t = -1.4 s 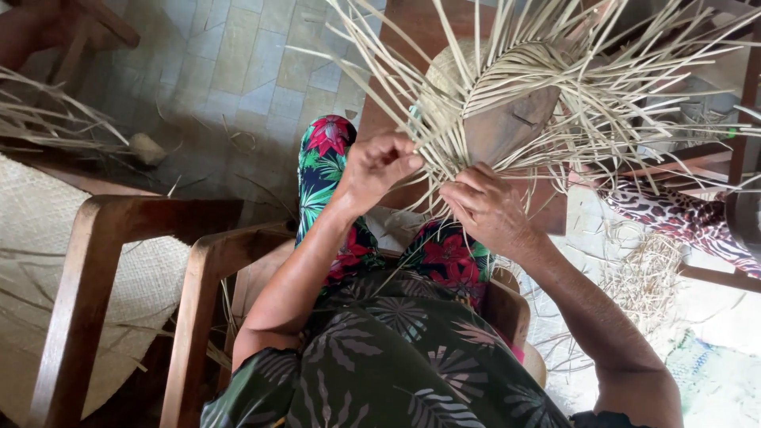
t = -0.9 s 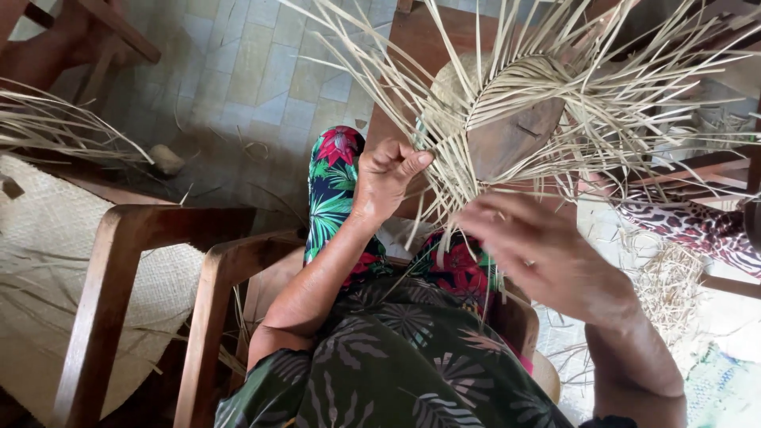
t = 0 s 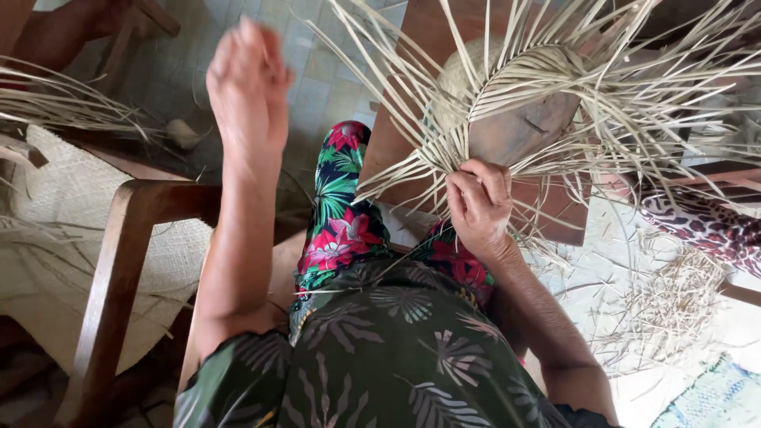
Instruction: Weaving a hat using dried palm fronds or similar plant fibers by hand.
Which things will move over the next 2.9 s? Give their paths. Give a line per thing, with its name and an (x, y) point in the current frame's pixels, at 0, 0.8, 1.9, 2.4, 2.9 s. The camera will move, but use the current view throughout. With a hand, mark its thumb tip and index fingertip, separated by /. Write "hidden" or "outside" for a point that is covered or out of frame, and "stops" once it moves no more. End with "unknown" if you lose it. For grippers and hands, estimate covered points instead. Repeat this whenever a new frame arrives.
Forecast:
partly woven palm hat: (505, 95) (427, 166) (379, 165) (389, 140) (411, 118)
bunch of dried palm strips: hidden (224, 277) (251, 304) (253, 299) (233, 312)
left hand: (249, 29)/(270, 55) (215, 298)/(219, 300) (239, 327)/(242, 318) (268, 338)/(276, 339) (253, 350)/(261, 370)
right hand: (452, 169)/(452, 175) (413, 203)/(427, 201) (383, 199)/(384, 200) (395, 195)/(396, 196) (408, 190)/(406, 192)

